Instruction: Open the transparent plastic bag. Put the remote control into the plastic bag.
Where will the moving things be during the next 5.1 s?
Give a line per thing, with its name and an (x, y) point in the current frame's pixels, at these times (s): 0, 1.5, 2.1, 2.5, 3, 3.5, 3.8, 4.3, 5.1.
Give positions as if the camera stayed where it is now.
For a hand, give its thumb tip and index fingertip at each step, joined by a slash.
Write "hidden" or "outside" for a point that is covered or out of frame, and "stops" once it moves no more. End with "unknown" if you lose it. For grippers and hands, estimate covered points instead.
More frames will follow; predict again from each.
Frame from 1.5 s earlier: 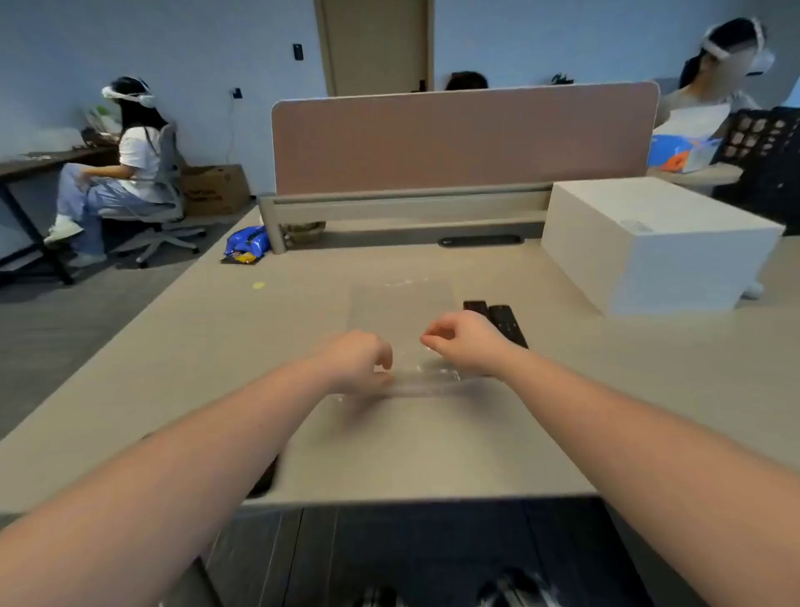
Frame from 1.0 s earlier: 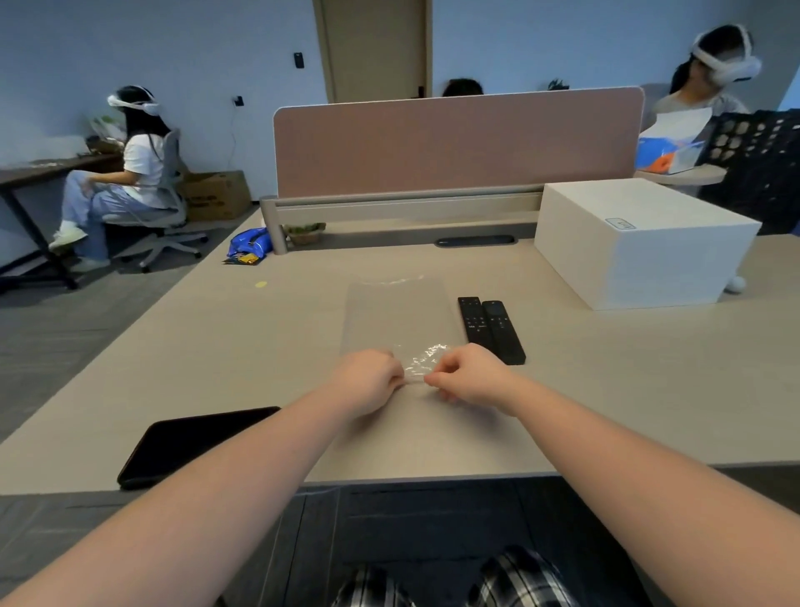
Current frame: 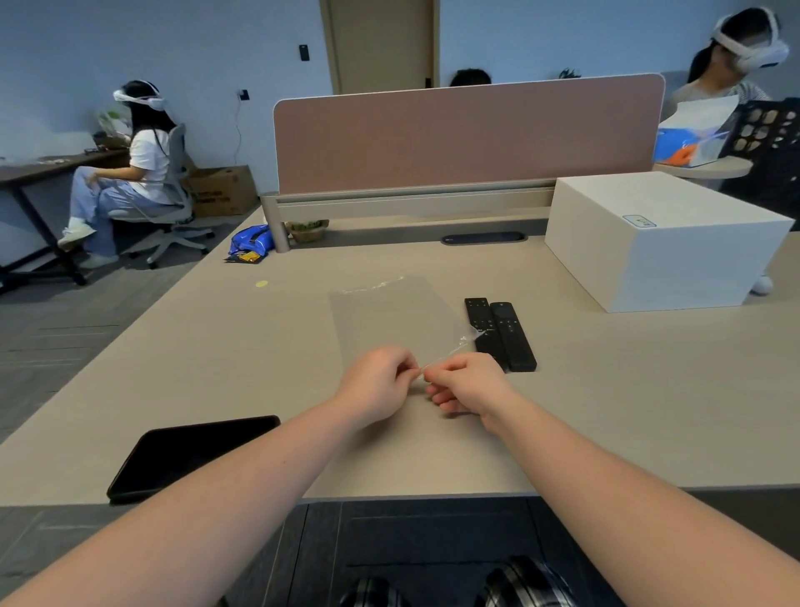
transparent plastic zip bag: (400, 325) (391, 333) (392, 336) (399, 330) (396, 327) (390, 313) (404, 316) (416, 320) (405, 316)
black remote with squared ends: (484, 329) (484, 329) (484, 329) (483, 317) (480, 308) (443, 309) (444, 343) (416, 337) (392, 315)
left hand: (414, 367)/(414, 371) (360, 316)/(349, 313) (382, 336)/(382, 323) (375, 344)/(398, 317) (369, 351)/(378, 348) (360, 319)/(364, 313) (384, 321)/(392, 318) (396, 342)/(401, 342) (383, 348)/(391, 348)
right hand: (423, 369)/(422, 378) (450, 381)/(446, 386) (476, 365)/(489, 365) (470, 349)/(489, 347) (496, 318)/(497, 312) (475, 325)/(474, 306) (461, 352)/(461, 336) (422, 368)/(436, 371) (418, 356)/(402, 349)

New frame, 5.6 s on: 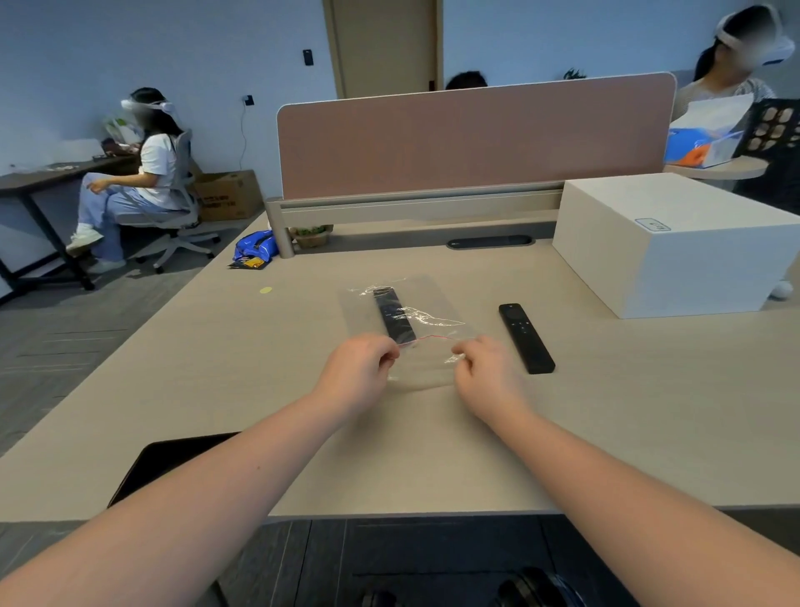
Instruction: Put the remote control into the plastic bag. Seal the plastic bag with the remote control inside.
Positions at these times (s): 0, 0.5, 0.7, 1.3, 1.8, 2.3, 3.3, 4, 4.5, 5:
black remote with rounded top: (526, 337) (527, 335) (525, 334) (477, 316) (465, 362) (426, 332) (421, 319) stops
left hand: (384, 355)/(394, 356) (388, 352)/(402, 346) (389, 357)/(400, 356) (390, 347)/(407, 331) (392, 347)/(409, 332) (381, 348)/(398, 336) (392, 384)/(397, 354) (347, 404)/(350, 399) (372, 375)/(361, 387) (381, 372)/(374, 379)
right hand: (466, 358)/(454, 348) (539, 362)/(546, 350) (526, 358)/(542, 354) (502, 339)/(501, 316) (482, 377)/(481, 381) (437, 358)/(447, 356) (477, 354)/(467, 350) (499, 356)/(496, 360) (423, 392)/(417, 354) (404, 378)/(411, 388)

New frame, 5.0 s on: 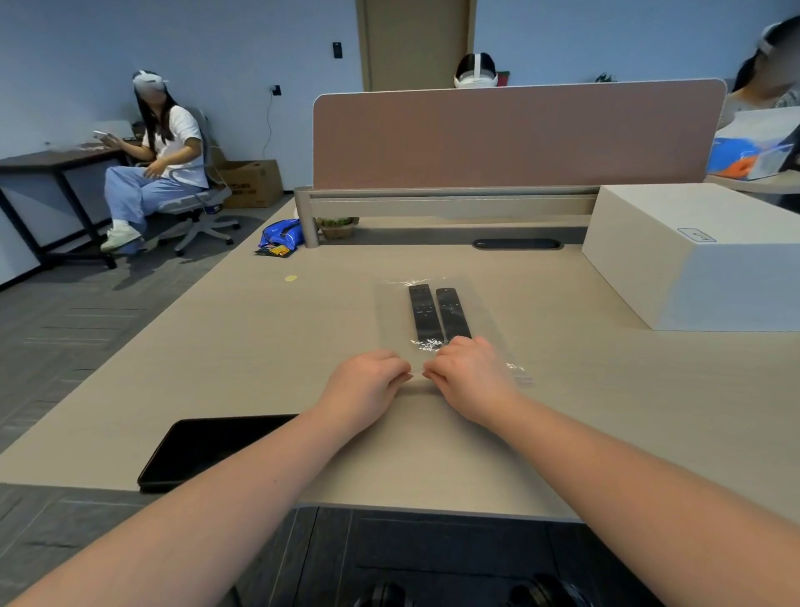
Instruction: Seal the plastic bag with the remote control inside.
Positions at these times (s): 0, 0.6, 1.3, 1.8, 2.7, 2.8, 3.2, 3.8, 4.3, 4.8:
transparent plastic zip bag: (444, 329) (443, 329) (442, 328) (443, 329) (450, 336) (450, 337) (451, 341) (476, 317) (548, 288) (563, 278)
black remote with squared ends: (425, 314) (425, 314) (425, 314) (425, 314) (425, 314) (425, 314) (425, 314) (473, 295) (551, 266) (563, 258)
black remote with rounded top: (452, 315) (452, 315) (452, 315) (452, 315) (452, 315) (452, 315) (452, 315) (496, 298) (571, 270) (583, 262)
left hand: (409, 367)/(401, 374) (399, 367)/(394, 379) (391, 368)/(395, 377) (391, 377)/(391, 391) (401, 383)/(393, 388) (416, 392)/(394, 392) (407, 349)/(390, 330) (464, 329)/(455, 327) (537, 298)/(527, 300) (556, 288)/(539, 292)
right hand: (431, 375)/(438, 386) (424, 391)/(425, 393) (406, 359)/(400, 360) (438, 400)/(440, 399) (545, 385)/(514, 383) (545, 387)/(511, 374) (519, 342)/(524, 336) (517, 333)/(500, 318) (598, 309)/(585, 303) (613, 290)/(605, 288)

